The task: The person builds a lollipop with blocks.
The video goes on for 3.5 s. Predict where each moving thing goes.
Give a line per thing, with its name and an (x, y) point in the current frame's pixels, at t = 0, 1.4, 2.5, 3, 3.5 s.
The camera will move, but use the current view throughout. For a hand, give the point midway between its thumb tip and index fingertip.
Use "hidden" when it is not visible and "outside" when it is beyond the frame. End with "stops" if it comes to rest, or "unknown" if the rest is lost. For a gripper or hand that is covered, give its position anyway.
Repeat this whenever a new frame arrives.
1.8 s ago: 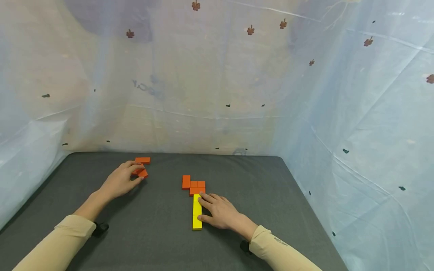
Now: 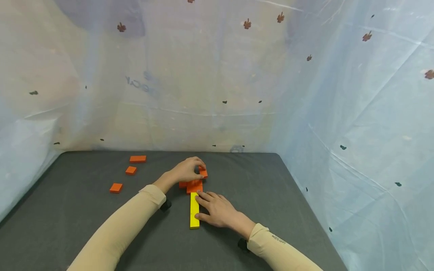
left hand: (202, 175) (203, 176) (203, 178) (186, 166) unknown

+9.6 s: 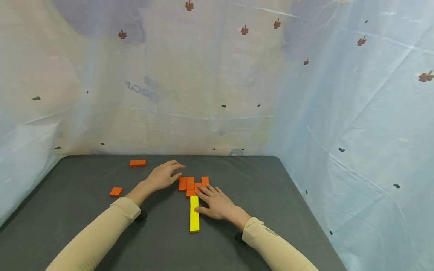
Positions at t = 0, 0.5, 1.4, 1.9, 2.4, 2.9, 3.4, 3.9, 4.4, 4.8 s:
orange square block: (116, 192) (116, 192) (117, 191) (116, 191) (119, 192) (139, 184) (163, 179) (181, 176) (195, 175) (199, 176)
left hand: (180, 173) (149, 173) (113, 193) (111, 195) (114, 195) (133, 188) (158, 182) (178, 180) (192, 178) (195, 179)

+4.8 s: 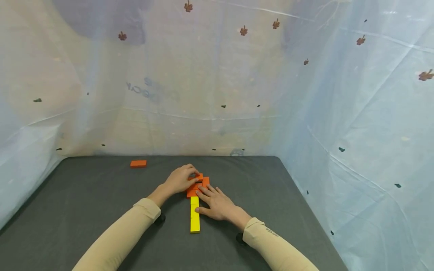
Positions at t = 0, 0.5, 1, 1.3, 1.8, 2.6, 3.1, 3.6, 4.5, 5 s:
orange rectangular block: (138, 163) (138, 163) (138, 163) (138, 163) (138, 163) (138, 163) (139, 163) (139, 164) (148, 165) (166, 162)
left hand: (196, 179) (196, 181) (195, 182) (194, 182) (180, 170) (138, 161) (129, 165) (130, 168) (138, 168) (156, 165)

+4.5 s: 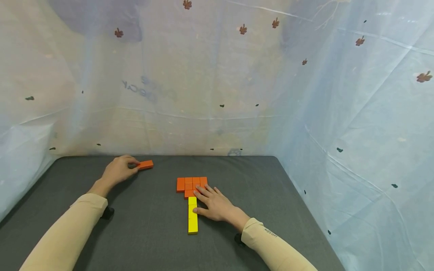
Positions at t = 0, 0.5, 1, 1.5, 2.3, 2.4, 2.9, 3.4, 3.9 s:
orange rectangular block: (145, 165) (163, 162) (183, 164) (192, 172) (193, 174) (193, 174) (192, 174) (192, 175) hidden
left hand: (135, 168) (153, 165) (174, 167) (184, 173) (184, 176) (184, 176) (188, 175) (188, 176) unknown

